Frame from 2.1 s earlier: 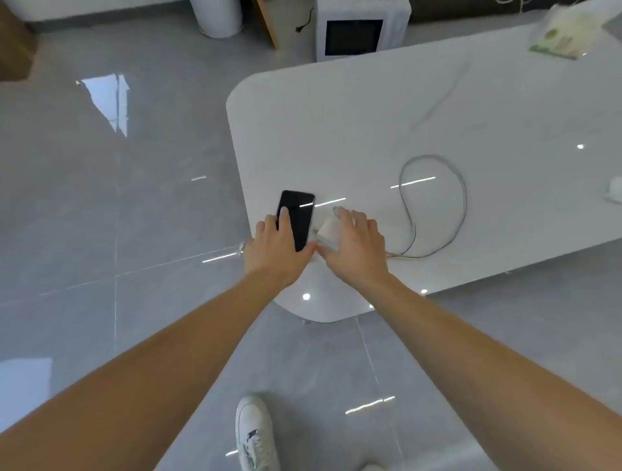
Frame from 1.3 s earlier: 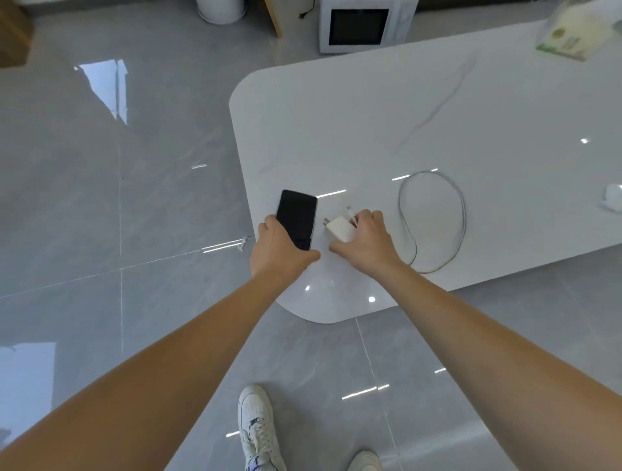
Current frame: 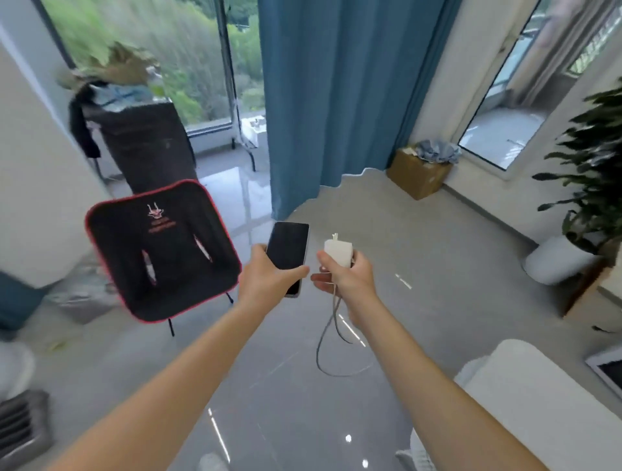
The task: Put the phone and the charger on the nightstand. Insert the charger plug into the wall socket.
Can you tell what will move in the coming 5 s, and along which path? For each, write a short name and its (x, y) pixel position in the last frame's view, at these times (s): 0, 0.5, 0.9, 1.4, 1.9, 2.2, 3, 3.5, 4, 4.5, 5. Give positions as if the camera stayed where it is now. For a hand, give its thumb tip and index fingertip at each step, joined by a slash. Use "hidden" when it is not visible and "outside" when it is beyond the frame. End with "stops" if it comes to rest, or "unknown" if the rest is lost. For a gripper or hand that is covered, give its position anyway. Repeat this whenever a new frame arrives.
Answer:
black smartphone: (287, 256) outside outside outside outside outside outside outside outside stops
white charger plug: (337, 253) (67, 214) outside outside outside outside outside outside outside outside outside
white charging cable: (330, 350) (37, 284) outside outside outside outside outside outside outside outside outside
left hand: (309, 265)/(277, 252) (32, 233)/outside outside outside outside outside outside outside outside outside outside
right hand: (317, 254)/(330, 253) (36, 219)/(68, 213) outside outside outside outside outside outside outside outside outside

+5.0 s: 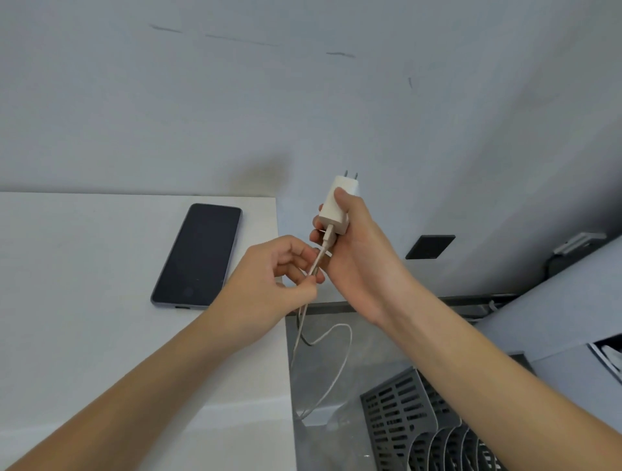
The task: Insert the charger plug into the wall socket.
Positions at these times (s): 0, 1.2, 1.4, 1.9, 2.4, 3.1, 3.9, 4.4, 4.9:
white charger plug: (339, 203) (409, 219) (431, 250) (435, 259) (435, 257) (433, 251) (437, 251) (426, 268) (426, 268)
white charging cable: (321, 364) (333, 389) (329, 391) (339, 381) (342, 378) (340, 377) (333, 371) (316, 388) (316, 413)
left hand: (312, 283)/(319, 265) (309, 267)/(312, 256) (306, 259)/(307, 244) (309, 264)/(310, 243) (316, 266)/(314, 246) (319, 269)/(318, 251) (309, 260)/(304, 266) (297, 262)/(281, 273) (222, 242)/(185, 223)
right hand: (335, 197)/(322, 216) (392, 214)/(388, 222) (403, 251)/(412, 256) (424, 263)/(429, 264) (423, 257)/(433, 261) (421, 253)/(432, 258) (418, 251)/(435, 244) (291, 232)/(283, 252) (266, 262)/(265, 274)

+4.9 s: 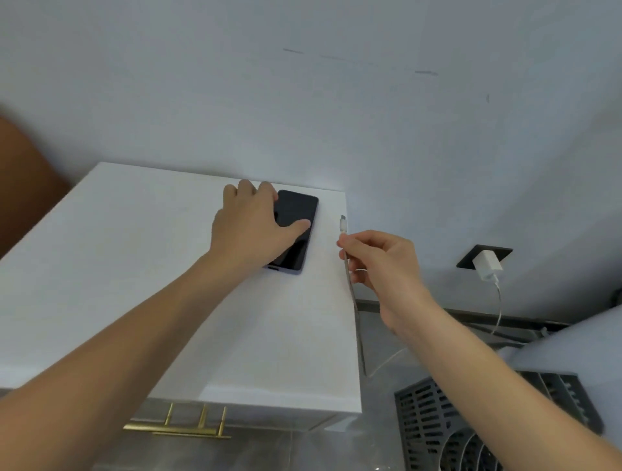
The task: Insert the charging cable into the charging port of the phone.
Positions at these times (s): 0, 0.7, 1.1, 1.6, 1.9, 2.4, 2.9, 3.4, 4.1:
black smartphone: (292, 231) (291, 230) (302, 216) (305, 214) (304, 215) (303, 217) (306, 218) (303, 234) (301, 229)
white charging cable: (374, 369) (373, 377) (370, 384) (370, 385) (371, 388) (372, 387) (372, 388) (383, 391) (382, 385)
left hand: (306, 221)/(275, 204) (320, 218)/(279, 198) (325, 202)/(293, 206) (327, 199)/(295, 202) (327, 202)/(293, 196) (327, 201)/(291, 191) (328, 201)/(291, 187) (327, 220)/(291, 205) (252, 233)/(245, 228)
right hand: (342, 241)/(340, 251) (318, 264)/(321, 273) (306, 269)/(311, 279) (312, 262)/(316, 273) (310, 266)/(315, 276) (310, 267)/(312, 274) (314, 264)/(314, 273) (306, 278)/(313, 290) (336, 259)/(337, 271)

